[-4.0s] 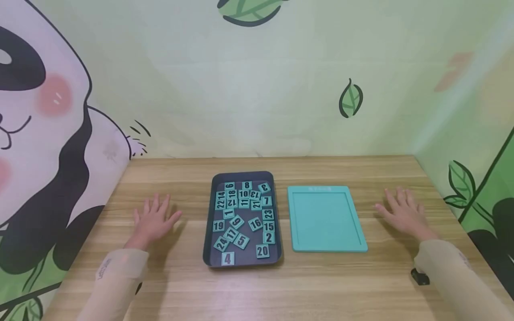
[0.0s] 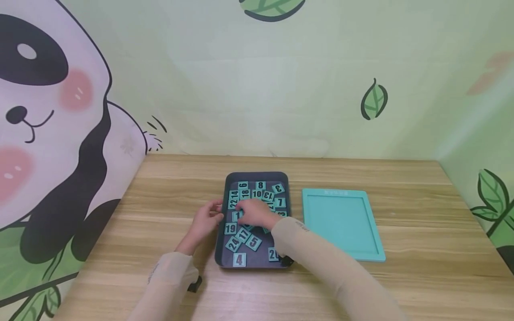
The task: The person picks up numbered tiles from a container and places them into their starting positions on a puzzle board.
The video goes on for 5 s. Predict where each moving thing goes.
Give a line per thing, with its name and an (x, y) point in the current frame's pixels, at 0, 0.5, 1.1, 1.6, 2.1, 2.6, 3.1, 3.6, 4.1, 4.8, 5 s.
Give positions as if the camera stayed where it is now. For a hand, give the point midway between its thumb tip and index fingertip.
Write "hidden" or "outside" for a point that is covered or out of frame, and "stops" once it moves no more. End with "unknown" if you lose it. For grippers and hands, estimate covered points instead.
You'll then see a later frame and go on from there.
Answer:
teal number 1 tile: (238, 216) (239, 216) (266, 201) (292, 190) (310, 193) (314, 199) stops
right hand: (235, 211) (237, 212) (261, 198) (284, 188) (302, 191) (305, 196) (307, 196) (301, 191) (283, 209) (273, 232) (274, 234)

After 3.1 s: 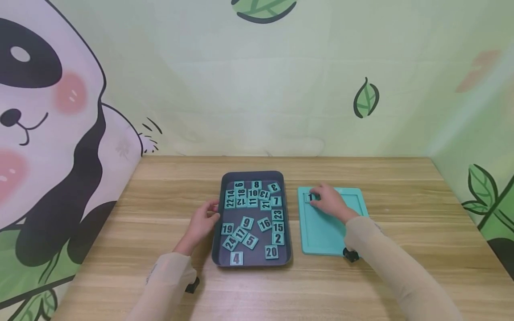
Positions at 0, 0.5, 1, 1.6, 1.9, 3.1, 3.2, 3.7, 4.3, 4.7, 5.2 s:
teal number 2 tile: (278, 238) (278, 238) (278, 238) (278, 238) (278, 239) (277, 238) (277, 236) (290, 213) (318, 197) stops
right hand: (303, 194) (297, 190) (279, 208) (270, 231) (271, 233) (271, 232) (271, 230) (283, 209) (308, 194) stops

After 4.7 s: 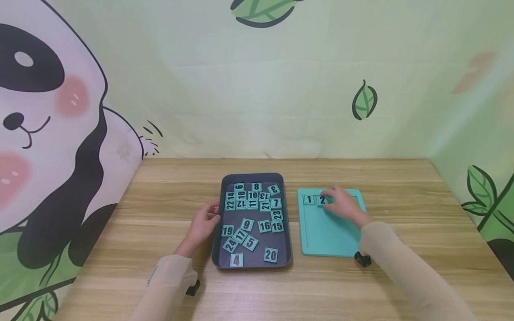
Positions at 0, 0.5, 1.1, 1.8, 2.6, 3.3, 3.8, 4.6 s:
teal number 3 tile: (274, 189) (274, 189) (274, 189) (274, 189) (274, 189) (273, 200) (271, 209) (269, 210)
right hand: (313, 197) (311, 196) (309, 191) (277, 184) (268, 188) (266, 195) (264, 199) (266, 204)

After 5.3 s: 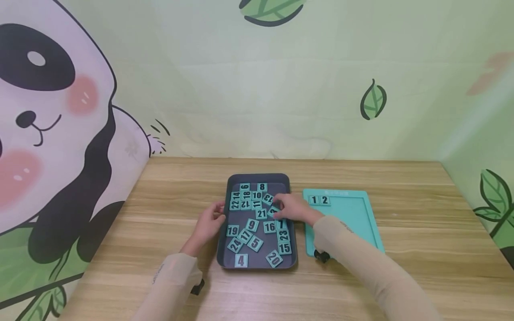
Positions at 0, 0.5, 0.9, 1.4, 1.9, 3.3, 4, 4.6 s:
teal number 3 tile: (274, 212) (274, 211) (274, 211) (274, 211) (282, 197) (336, 200) stops
right hand: (268, 206) (268, 206) (268, 207) (270, 206) (278, 194) (328, 197) (322, 192) (283, 200)

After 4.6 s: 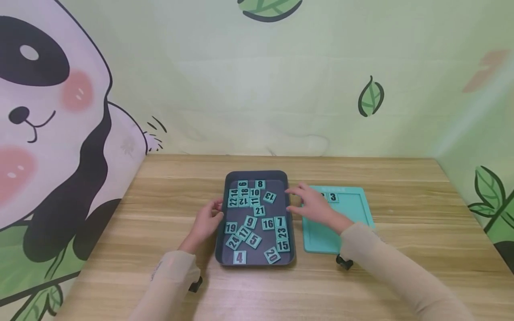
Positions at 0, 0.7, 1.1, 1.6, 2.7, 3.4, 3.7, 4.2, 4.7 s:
teal number 4 tile: (239, 257) (239, 257) (239, 257) (239, 257) (259, 233) (309, 208) (326, 202) (344, 198) (346, 198)
right hand: (281, 197) (247, 235) (241, 247) (239, 248) (257, 227) (302, 205) (318, 200) (334, 195) (337, 195)

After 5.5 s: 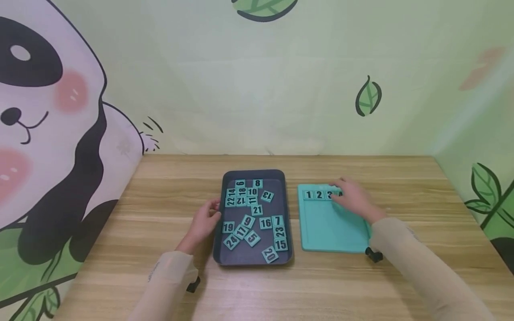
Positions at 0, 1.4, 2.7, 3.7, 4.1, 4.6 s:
teal number 5 tile: (252, 238) (253, 238) (272, 216) (341, 192) (355, 193) (353, 195)
right hand: (321, 188) (250, 233) (270, 211) (333, 189) (347, 190) (345, 192)

